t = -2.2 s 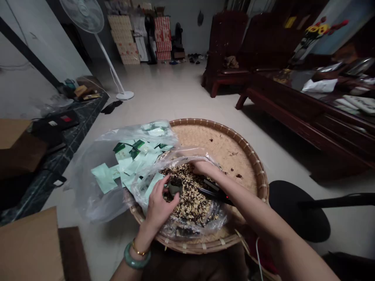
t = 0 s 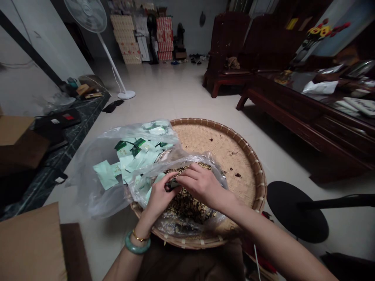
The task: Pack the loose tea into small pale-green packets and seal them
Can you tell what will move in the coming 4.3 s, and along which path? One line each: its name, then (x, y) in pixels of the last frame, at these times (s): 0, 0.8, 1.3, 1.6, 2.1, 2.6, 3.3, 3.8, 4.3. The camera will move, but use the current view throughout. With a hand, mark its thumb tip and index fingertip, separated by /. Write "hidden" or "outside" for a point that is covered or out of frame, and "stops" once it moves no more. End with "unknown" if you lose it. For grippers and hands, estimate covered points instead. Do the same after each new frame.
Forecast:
pale-green tea packet: (172, 185) (173, 183) (177, 183) (178, 183) (177, 184) (178, 184) (179, 183) (177, 184) (178, 178)
left hand: (179, 185)/(178, 173) (172, 183)/(176, 175) (173, 182)/(176, 181) (173, 180)/(176, 180) (171, 181)/(174, 179) (172, 180)/(174, 179) (171, 180)/(174, 178) (172, 180)/(174, 179) (181, 187)/(177, 169)
right hand: (182, 180)/(176, 182) (180, 180)/(178, 179) (183, 181)/(181, 183) (188, 181)/(188, 187) (185, 184)/(180, 186) (183, 183)/(177, 179) (189, 180)/(184, 180) (188, 182)/(182, 186) (186, 171)/(187, 174)

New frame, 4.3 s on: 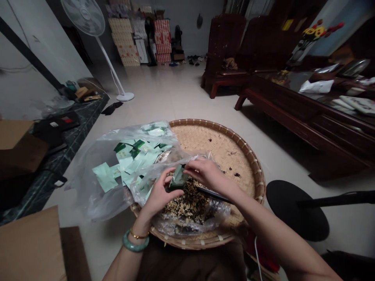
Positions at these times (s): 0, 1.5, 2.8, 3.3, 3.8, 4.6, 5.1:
pale-green tea packet: (178, 179) (182, 199) (185, 208) (184, 200) (184, 199) (189, 200) (191, 204)
black handheld heat sealer: (212, 194) (212, 194) (212, 194) (212, 194) (213, 188) (211, 192) (205, 190)
left hand: (181, 187)/(177, 170) (183, 184)/(181, 187) (189, 190)/(188, 194) (193, 197)/(191, 193) (193, 196)/(191, 192) (198, 199)/(196, 197) (200, 200)/(199, 195)
right hand: (185, 172)/(186, 174) (185, 185)/(189, 186) (190, 190)/(193, 191) (201, 187)/(200, 179) (213, 198)/(212, 182) (210, 199)/(205, 189) (202, 198)/(197, 187)

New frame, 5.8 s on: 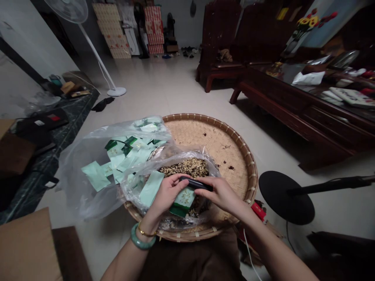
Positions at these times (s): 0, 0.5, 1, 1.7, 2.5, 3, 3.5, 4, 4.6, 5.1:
black handheld heat sealer: (198, 184) (198, 184) (210, 182) (225, 190) stops
pale-green packet with dark-green band: (151, 188) (151, 188) (151, 188) (151, 188) (156, 182) (157, 183) (160, 183) (169, 191) (172, 185) (178, 181)
pale-green packet with dark-green band: hidden hidden hidden hidden hidden hidden hidden hidden (167, 189) (152, 174)
left hand: (189, 181)/(191, 178) (195, 197)/(193, 184) (188, 181)/(185, 183) (178, 178)/(182, 180) (158, 188)/(157, 178) (158, 186)/(158, 181) (155, 183)/(157, 174) (157, 195)/(162, 198) (173, 184)/(170, 174) (147, 177)/(143, 170)
right hand: (195, 192)/(190, 182) (196, 192)/(193, 190) (210, 188)/(211, 177) (197, 176)/(190, 182) (173, 151)/(167, 146) (173, 166)/(167, 164) (181, 191)/(175, 184) (181, 181)/(174, 173) (181, 175)/(177, 163) (185, 173)/(189, 152)

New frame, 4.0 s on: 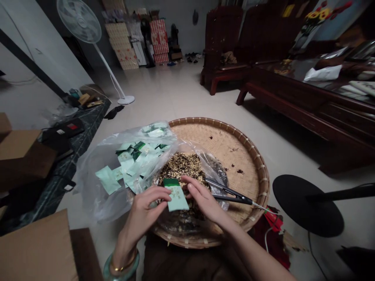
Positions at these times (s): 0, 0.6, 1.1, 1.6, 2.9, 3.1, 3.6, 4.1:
pale-green packet with dark-green band: (176, 195) (178, 189) (184, 185) (182, 178) (186, 191) (190, 191) (184, 189) (186, 186)
pale-green packet with dark-green band: hidden (173, 193) (159, 178) stops
left hand: (164, 199)/(169, 202) (180, 188)/(176, 178) (154, 181)/(151, 174) (174, 184)/(166, 187) (180, 196)/(182, 192) (183, 199)/(185, 191) (178, 195)/(175, 177) (175, 194)/(172, 178)
right hand: (187, 185)/(180, 177) (187, 179)/(183, 167) (191, 177)/(194, 156) (189, 174)/(188, 161) (198, 192)/(196, 193) (193, 195)/(192, 194) (190, 184)/(192, 198) (192, 182)/(190, 193)

